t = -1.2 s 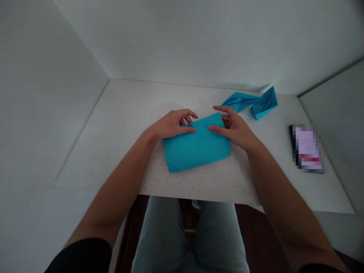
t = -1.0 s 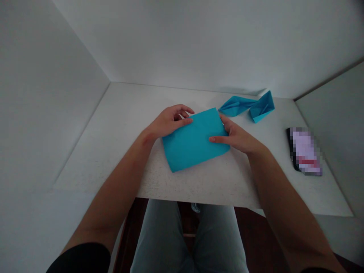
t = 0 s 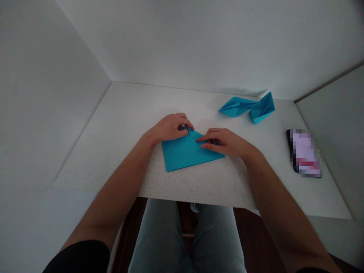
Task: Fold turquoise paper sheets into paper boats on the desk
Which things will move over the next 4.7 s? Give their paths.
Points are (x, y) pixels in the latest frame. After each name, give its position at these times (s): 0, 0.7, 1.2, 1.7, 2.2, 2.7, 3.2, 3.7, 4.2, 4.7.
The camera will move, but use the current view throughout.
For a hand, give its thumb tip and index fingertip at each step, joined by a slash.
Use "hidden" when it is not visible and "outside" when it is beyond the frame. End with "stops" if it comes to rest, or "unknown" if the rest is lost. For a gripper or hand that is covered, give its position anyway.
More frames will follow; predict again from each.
turquoise folding paper: (192, 150) (191, 151) (188, 151) (196, 147) stops
left hand: (186, 130)/(192, 130) (189, 128)/(186, 126) (191, 122)/(181, 124) (192, 118)/(184, 122) (192, 137)/(192, 130) (193, 150)/(195, 139) (195, 157)/(192, 146) (191, 149)/(193, 140) (182, 150)/(185, 132) (188, 149)/(187, 134)
right hand: (202, 147)/(197, 142) (211, 139)/(214, 137) (201, 145)/(195, 136) (203, 141)/(202, 134) (204, 139)/(202, 134) (201, 146)/(199, 141) (205, 162)/(196, 146) (205, 145)/(206, 141) (210, 149)/(211, 134) (211, 149)/(210, 135)

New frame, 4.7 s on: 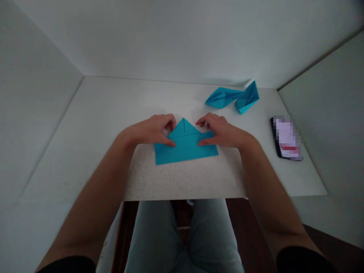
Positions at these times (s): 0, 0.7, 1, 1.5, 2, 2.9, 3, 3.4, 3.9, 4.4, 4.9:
turquoise folding paper: (186, 144) (190, 126) (194, 135) (190, 134) (189, 133) (189, 133) (187, 130) (179, 125) (182, 123) (180, 125) (183, 124)
left hand: (175, 145)/(174, 130) (173, 127)/(175, 127) (177, 138)/(180, 138) (171, 133)/(170, 132) (172, 131)/(169, 129) (171, 132)/(172, 121) (167, 126)/(168, 121) (159, 114)/(163, 109) (163, 118)/(171, 117) (164, 120)/(171, 119) (162, 118)/(161, 106)
right hand: (199, 143)/(198, 129) (206, 132)/(202, 127) (192, 151)/(187, 135) (191, 147)/(187, 136) (191, 148)/(186, 136) (193, 138)/(193, 111) (195, 137)/(196, 107) (200, 140)/(193, 112) (203, 129)/(195, 109) (203, 130)/(199, 126) (202, 124)/(198, 117)

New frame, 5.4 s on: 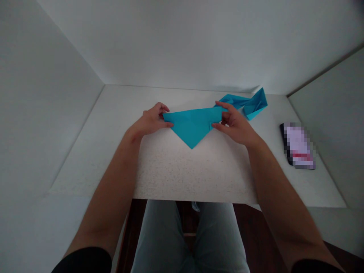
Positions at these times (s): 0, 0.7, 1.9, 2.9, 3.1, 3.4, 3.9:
turquoise folding paper: (192, 125) (199, 115) (203, 116) (202, 100) (201, 100) (201, 100) (201, 104)
left hand: (171, 126)/(167, 113) (178, 113)/(176, 108) (176, 116)/(178, 109) (180, 108)/(172, 106) (181, 111)/(175, 108) (180, 113)/(177, 109) (181, 110)/(174, 109)
right hand: (211, 126)/(211, 105) (222, 109)/(229, 112) (224, 114)/(224, 106) (225, 106)/(228, 106) (224, 108)/(226, 104) (219, 112)/(225, 104) (219, 111)/(225, 106)

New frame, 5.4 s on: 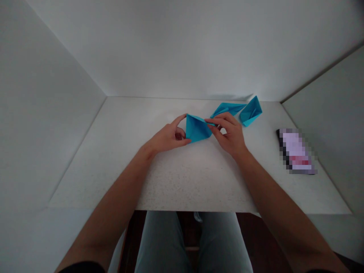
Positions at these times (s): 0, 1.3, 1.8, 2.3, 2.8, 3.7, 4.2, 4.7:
turquoise folding paper: (197, 128) (195, 137) (194, 137) (193, 137) (193, 137) (200, 125) (198, 123) (193, 133)
left hand: (191, 142)/(189, 116) (181, 135)/(180, 136) (182, 134)/(187, 131) (182, 138)/(186, 130) (182, 137)/(182, 128) (184, 133)/(183, 124) (185, 131)/(182, 128) (180, 137)/(179, 123)
right hand: (210, 125)/(204, 121) (209, 134)/(207, 135) (206, 137)/(194, 134) (206, 135)/(207, 132) (206, 135)/(209, 134) (214, 124)/(219, 115) (213, 125)/(211, 124) (206, 135)/(203, 128)

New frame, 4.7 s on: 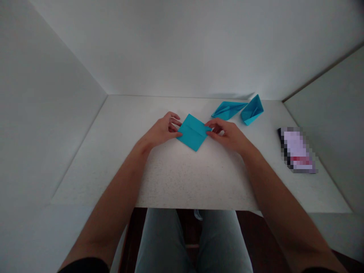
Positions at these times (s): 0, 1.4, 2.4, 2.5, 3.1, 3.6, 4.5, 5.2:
turquoise folding paper: (193, 132) (197, 126) (200, 148) (201, 147) (192, 135) (191, 138) (198, 133) (195, 127)
left hand: (181, 135)/(180, 122) (187, 129)/(184, 126) (198, 145)/(201, 131) (198, 143)/(200, 132) (195, 127)/(191, 124) (194, 129)/(194, 123) (194, 139)/(197, 122) (195, 134)/(195, 126)
right hand: (207, 134)/(204, 127) (211, 123)/(213, 119) (195, 139)/(197, 125) (195, 141)/(197, 126) (196, 139)/(194, 128) (196, 141)/(193, 128) (199, 135)/(197, 127) (201, 130)/(200, 127)

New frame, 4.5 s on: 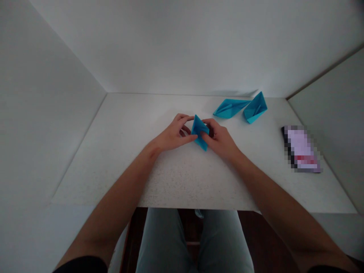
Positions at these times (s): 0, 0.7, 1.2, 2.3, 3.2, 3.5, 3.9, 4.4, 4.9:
turquoise folding paper: (200, 132) (197, 126) (196, 131) (204, 110) (201, 118) (200, 116) (194, 124) (199, 130) (221, 170)
left hand: (196, 138)/(198, 121) (197, 132)/(196, 124) (196, 128)/(193, 127) (180, 107)/(177, 111) (192, 120)/(187, 126) (179, 107)/(182, 124) (180, 113)/(176, 129) (187, 125)/(182, 138) (212, 176)/(202, 170)
right hand: (201, 134)/(198, 125) (203, 128)/(201, 125) (198, 131)/(200, 127) (232, 107)/(230, 115) (216, 117)/(211, 128) (249, 104)/(231, 115) (307, 143)/(298, 139) (288, 148)/(283, 139) (251, 164)/(239, 157)

